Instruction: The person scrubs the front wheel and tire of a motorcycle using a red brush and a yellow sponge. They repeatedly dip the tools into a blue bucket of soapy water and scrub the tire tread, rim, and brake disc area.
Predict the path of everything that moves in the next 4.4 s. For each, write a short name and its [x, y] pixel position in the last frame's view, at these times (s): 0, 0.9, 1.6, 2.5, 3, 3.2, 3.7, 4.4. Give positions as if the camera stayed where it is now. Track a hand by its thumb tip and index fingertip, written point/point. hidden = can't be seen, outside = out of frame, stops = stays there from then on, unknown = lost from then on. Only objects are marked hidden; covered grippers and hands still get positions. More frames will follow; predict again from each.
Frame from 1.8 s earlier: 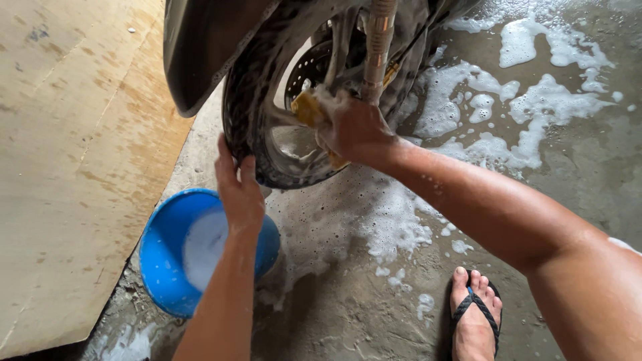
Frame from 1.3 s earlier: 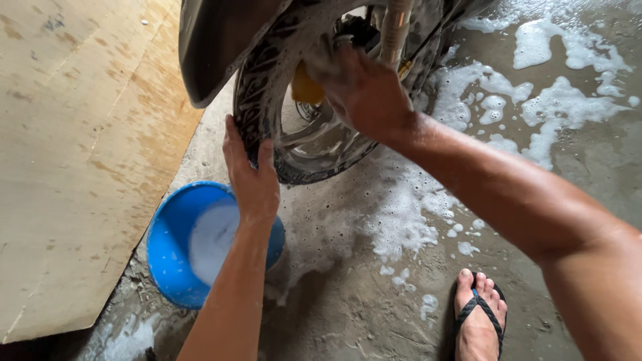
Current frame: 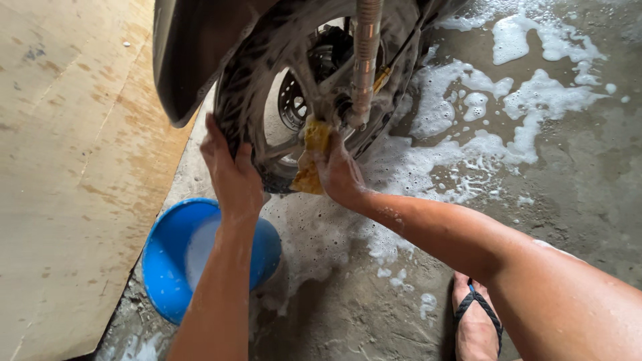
yellow sponge: [312, 156] [312, 168] [312, 150] [308, 138] [295, 147] [312, 103] [327, 159] [307, 137]
motorcycle front wheel: [319, 90] [319, 95] [317, 93] [317, 89] [312, 89] [315, 86] [316, 87] [305, 89]
left hand: [243, 145]/[206, 113] [256, 108]/[212, 81] [250, 134]/[203, 111] [244, 120]/[203, 90] [235, 126]/[201, 95] [238, 146]/[204, 119] [245, 88]/[214, 58] [239, 114]/[198, 90]
right hand: [315, 146]/[321, 133] [317, 156]/[327, 145] [318, 143]/[333, 129] [317, 129]/[319, 122] [306, 130]/[316, 128] [320, 97]/[326, 86] [333, 150]/[334, 138] [314, 130]/[315, 120]

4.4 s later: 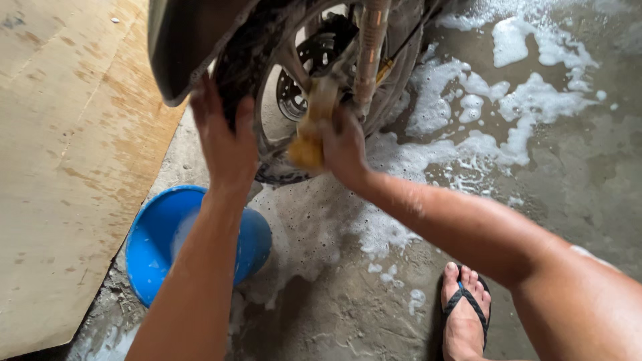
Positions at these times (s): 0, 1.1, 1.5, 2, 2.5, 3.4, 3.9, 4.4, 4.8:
yellow sponge: [313, 130] [339, 141] [384, 84] [373, 99] [342, 175] [386, 144] [399, 127] outside [377, 80]
motorcycle front wheel: [317, 80] [309, 88] [313, 90] [310, 89] [298, 91] [303, 95] [305, 96] [326, 69] [326, 69]
left hand: [248, 103]/[206, 75] [300, 148]/[289, 121] [318, 157]/[302, 133] [318, 147]/[313, 142] [316, 145]/[316, 145] [320, 139]/[316, 152] [324, 144]/[312, 157] [335, 66]/[359, 70] outside
right hand: [321, 124]/[322, 114] [344, 141]/[340, 149] [376, 87]/[376, 92] [372, 126]/[367, 100] [345, 163]/[349, 142] [388, 130]/[396, 109] [399, 144]/[402, 126] [378, 60]/[383, 28] [383, 89]/[386, 59]

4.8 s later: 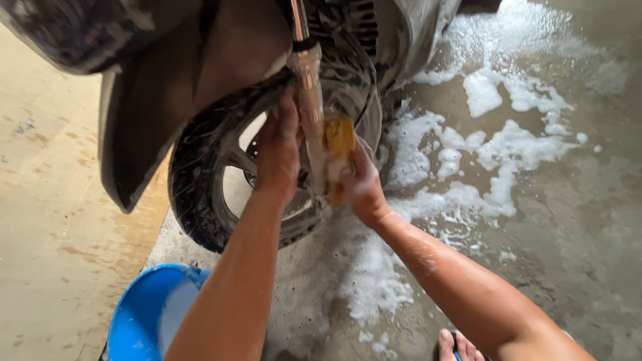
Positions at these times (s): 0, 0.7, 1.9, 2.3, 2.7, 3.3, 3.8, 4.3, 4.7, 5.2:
yellow sponge: [338, 152] [316, 141] [332, 164] [379, 157] [436, 117] [427, 72] [342, 16] outside hidden hidden
motorcycle front wheel: [275, 150] [275, 150] [275, 150] [285, 158] [289, 142] [282, 148] stops
left hand: [284, 99]/[296, 87] [300, 137]/[295, 135] [335, 188]/[333, 165] [239, 167]/[204, 132] [213, 150]/[173, 109] [275, 147]/[221, 119] [314, 93]/[296, 76] [310, 86]/[313, 85] [323, 108]/[295, 76] [321, 100]/[311, 84]
right hand: [344, 161]/[345, 134] [337, 130]/[329, 103] [322, 191]/[338, 142] [398, 154]/[408, 124] [481, 113]/[442, 96] [441, 92]/[448, 47] [366, 48]/outside outside [340, 26]/[330, 14] outside

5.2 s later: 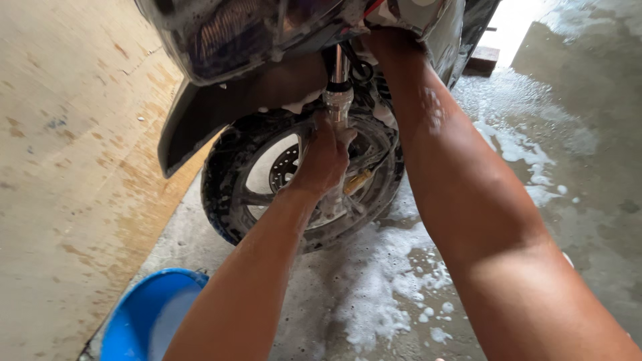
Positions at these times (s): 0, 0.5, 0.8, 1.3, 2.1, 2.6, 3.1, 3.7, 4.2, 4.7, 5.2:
yellow sponge: hidden hidden hidden [391, 86] [289, 215] [298, 248] [114, 342] [188, 318] [171, 281] [183, 274] [183, 274]
blue bucket: [155, 320] [155, 320] [155, 320] [155, 320] [155, 320] [155, 320] [155, 320] [155, 320] [155, 320] [144, 261] [155, 193]
motorcycle front wheel: [304, 172] [304, 172] [304, 172] [304, 172] [292, 180] [289, 206] [317, 223] [328, 179] stops
left hand: [338, 138]/[329, 122] [344, 142]/[328, 120] [343, 144]/[322, 113] [327, 175]/[317, 153] [197, 188]/[171, 184] [214, 261]/[201, 250] [225, 304]/[197, 289] [331, 339]/[334, 337] [157, 304]/[158, 297] [162, 258]/[169, 252] [161, 188]/[172, 176]
right hand: [368, 37]/[360, 24] [375, 44]/[370, 27] [374, 44]/[365, 23] [395, 122]/[398, 87] [293, 232]/[273, 212] [301, 281]/[273, 253] outside [143, 335]/[152, 296] [133, 283]/[152, 261] [207, 271]/[227, 249] [219, 198]/[231, 188]

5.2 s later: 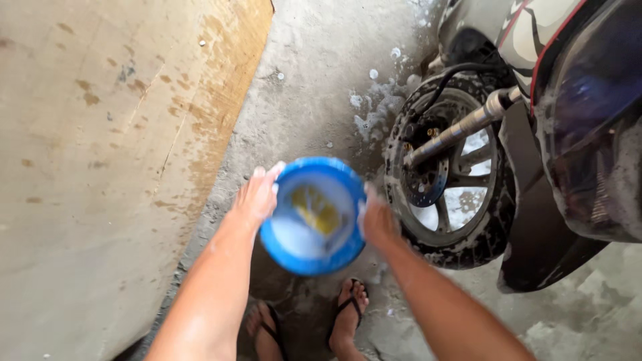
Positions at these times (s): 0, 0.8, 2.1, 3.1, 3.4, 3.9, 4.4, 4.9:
yellow sponge: [316, 209] [316, 209] [517, 52] [472, 114] [460, 133] [482, 106] [485, 99] [460, 103]
blue bucket: [313, 216] [334, 95] [349, 89] stops
left hand: [274, 186]/[281, 165] [299, 64]/[308, 40] [321, 59]/[331, 30] [390, 122]/[389, 100] [397, 121]/[386, 115] [376, 121]/[373, 112] [376, 117]/[375, 111] [386, 101]/[386, 100]
right hand: [361, 203]/[368, 188] [377, 92]/[380, 72] [500, 92]/[532, 50] [454, 144]/[454, 127] [453, 160]/[451, 143] [469, 137]/[468, 119] [468, 128]/[471, 109] [451, 123]/[458, 101]

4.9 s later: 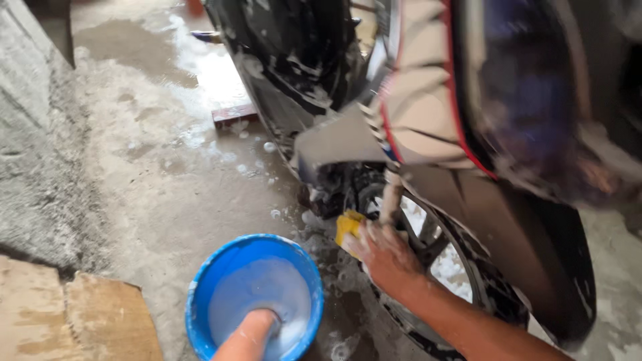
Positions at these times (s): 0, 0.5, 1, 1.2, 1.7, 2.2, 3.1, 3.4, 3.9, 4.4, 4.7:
yellow sponge: [350, 232] [380, 262] [409, 301] [412, 311] [299, 329] [301, 343] outside stops
small dark brush: hidden hidden [265, 299] [265, 297] [253, 274] [404, 320] [377, 322] [383, 304] [388, 299] [389, 302] [368, 312]
left hand: [291, 278]/[290, 271] [288, 305]/[286, 297] [264, 310]/[263, 304] [257, 308]/[264, 300] [257, 281]/[258, 275] [394, 331]/[413, 311] [368, 253]/[358, 242] [371, 255]/[362, 245] [370, 256]/[361, 246] [371, 258]/[365, 250] [371, 260]/[365, 253]
right hand: [363, 257]/[348, 236] [393, 279]/[377, 262] [433, 324]/[405, 312] [440, 326]/[411, 316] [322, 344]/[307, 333] [409, 311]/[378, 320] [379, 316]/[372, 306] [374, 323]/[367, 318] [377, 318]/[371, 319] [383, 320]/[374, 315] [363, 309]/[357, 310]

